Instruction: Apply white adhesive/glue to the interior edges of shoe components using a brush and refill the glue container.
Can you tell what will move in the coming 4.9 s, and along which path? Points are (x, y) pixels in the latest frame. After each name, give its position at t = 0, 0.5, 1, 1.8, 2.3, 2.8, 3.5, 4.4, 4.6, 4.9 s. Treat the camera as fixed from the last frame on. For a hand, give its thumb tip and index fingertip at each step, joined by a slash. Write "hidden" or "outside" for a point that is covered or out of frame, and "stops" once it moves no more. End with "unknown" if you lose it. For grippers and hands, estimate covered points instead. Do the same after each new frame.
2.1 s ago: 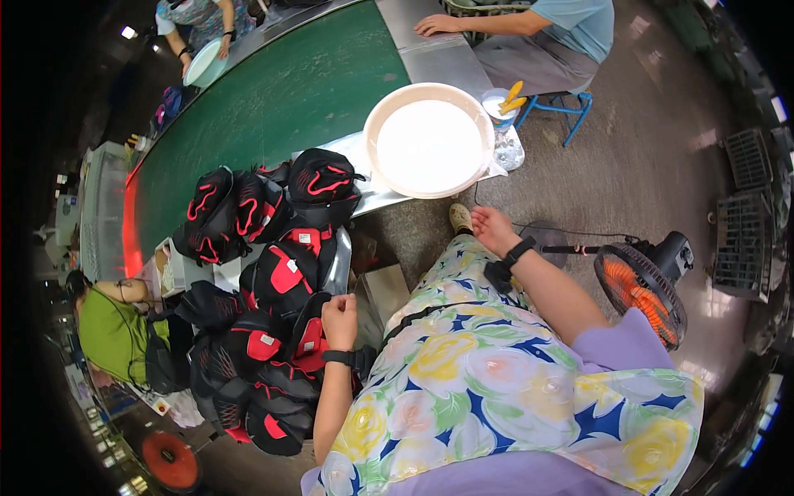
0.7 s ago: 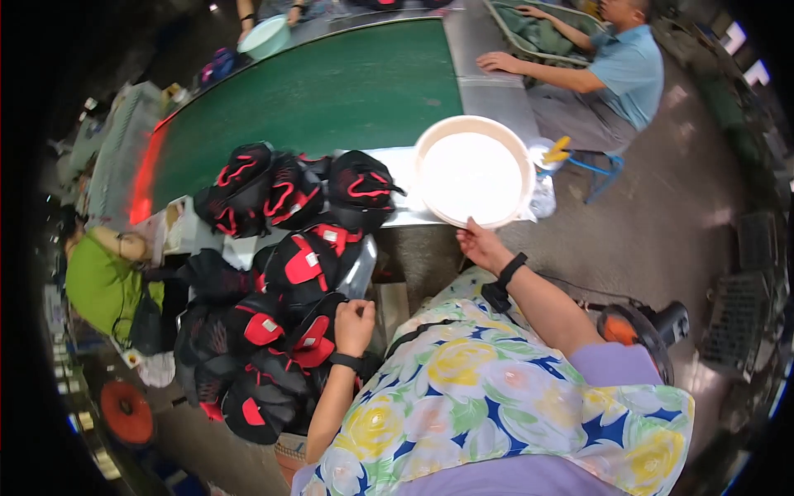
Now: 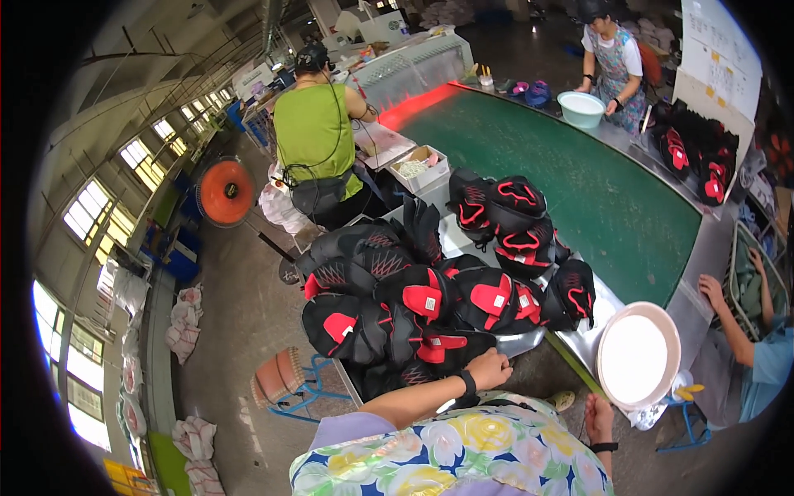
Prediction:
left hand: (510, 370)/(504, 368) (514, 371)/(508, 367) (514, 372)/(509, 369) (513, 372)/(508, 367) (512, 370)/(508, 365) (487, 312)/(485, 295) (437, 254)/(435, 245) (580, 334)/(583, 348) (590, 331)/(590, 344) (583, 350)/(583, 356)
right hand: (604, 394)/(597, 395) (624, 389)/(610, 400) (619, 392)/(610, 400) (617, 394)/(608, 399) (616, 393)/(607, 397) (596, 426)/(593, 426) (604, 381)/(602, 379) (608, 327)/(583, 310) (625, 322)/(585, 301) (624, 328)/(578, 312)

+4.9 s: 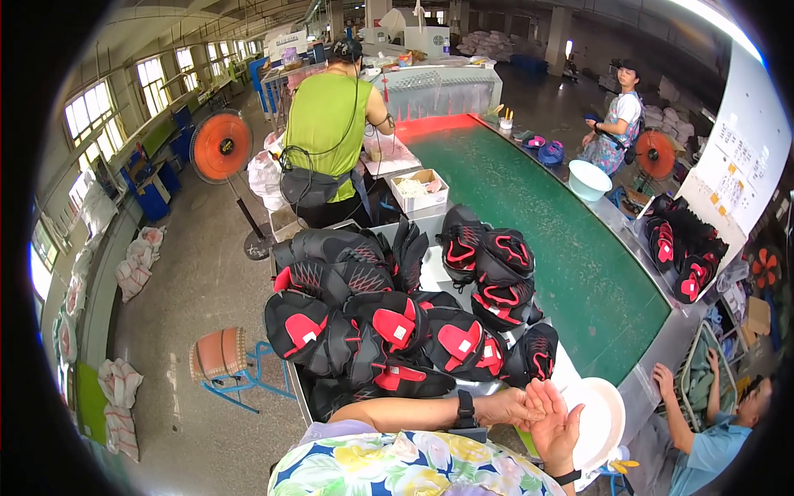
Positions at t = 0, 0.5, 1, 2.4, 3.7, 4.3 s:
left hand: (543, 415)/(540, 420) (520, 406)/(532, 379) (417, 199)/(410, 192) (539, 410)/(540, 412) (509, 417)/(518, 412) (508, 406)/(514, 401)
right hand: (588, 405)/(549, 382) (556, 406)/(518, 395) (553, 415)/(530, 410) (582, 387)/(549, 367) (547, 410)/(519, 398) (497, 434)/(487, 413)

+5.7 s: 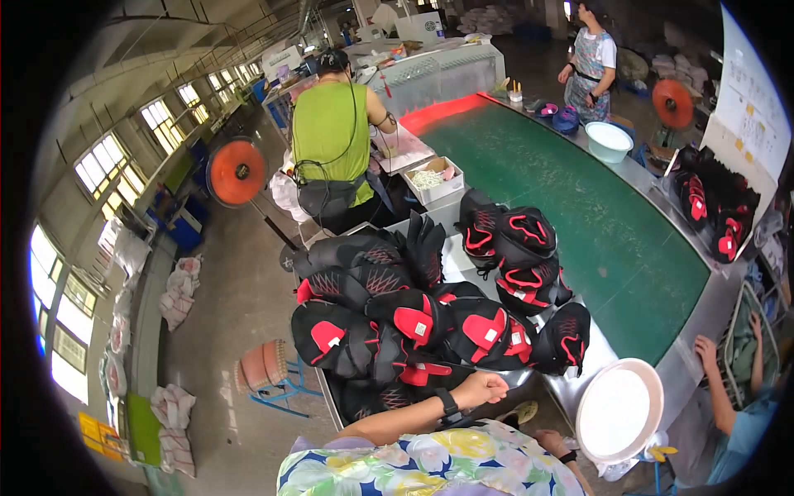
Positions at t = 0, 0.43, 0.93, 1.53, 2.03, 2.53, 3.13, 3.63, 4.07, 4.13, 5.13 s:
left hand: (504, 391)/(506, 391) (524, 403)/(529, 402) (520, 390)/(518, 391) (524, 408)/(519, 400) (522, 419)/(521, 401) (487, 409)/(484, 393) (462, 420)/(476, 396) (465, 417)/(474, 394) (509, 408)/(523, 379) (516, 412)/(530, 382) (500, 436)/(499, 434)
right hand: (532, 438)/(531, 440) (537, 383)/(526, 374) (537, 398)/(524, 382) (525, 408)/(517, 410) (523, 415)/(521, 415) (545, 418)/(540, 417) (525, 426)/(523, 424) (523, 424)/(523, 424) (531, 414)/(526, 400) (530, 408)/(527, 394) (518, 415)/(509, 401)

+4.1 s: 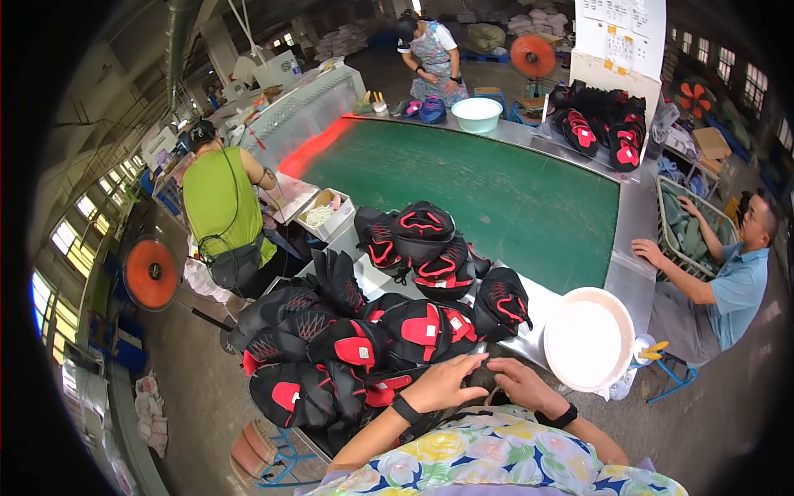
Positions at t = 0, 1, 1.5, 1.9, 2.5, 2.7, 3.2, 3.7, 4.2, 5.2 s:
left hand: (484, 388)/(483, 357) (484, 416)/(485, 414) (458, 420)/(464, 417) (468, 430)/(474, 428) (462, 424)/(460, 423) (461, 420)/(458, 419) (464, 417)/(461, 418) (452, 416)/(448, 415) stops
right hand: (498, 379)/(488, 369) (491, 390)/(477, 382) (542, 421)/(543, 426) (541, 415)/(533, 422) (543, 407)/(538, 411) (519, 446)/(516, 450) (517, 409)/(521, 419) (539, 411)/(526, 405) (568, 454)/(568, 450) (581, 435)/(577, 443)

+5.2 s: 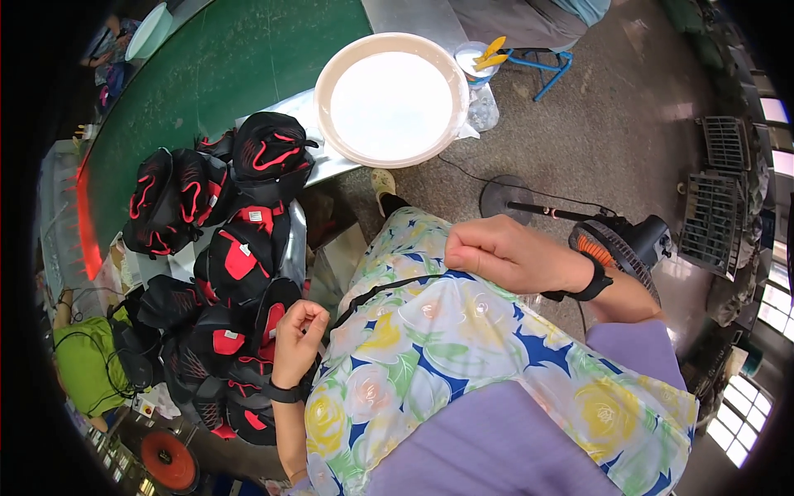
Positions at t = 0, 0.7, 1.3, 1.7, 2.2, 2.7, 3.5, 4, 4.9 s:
left hand: (323, 315)/(322, 319) (309, 304)/(320, 319) (364, 372)/(381, 351) (353, 327)/(355, 316) (349, 317)/(349, 303) (360, 315)/(357, 301) (339, 305)/(335, 292) (303, 293)/(307, 280) (182, 315)/(195, 288)
right hand: (453, 262)/(463, 265) (439, 208)/(431, 200) (481, 266)/(492, 258) (432, 199)/(427, 200) (479, 168)/(473, 171) (438, 226)/(440, 208) (464, 235)/(463, 237) (473, 222)/(469, 215) (595, 161)/(571, 149)

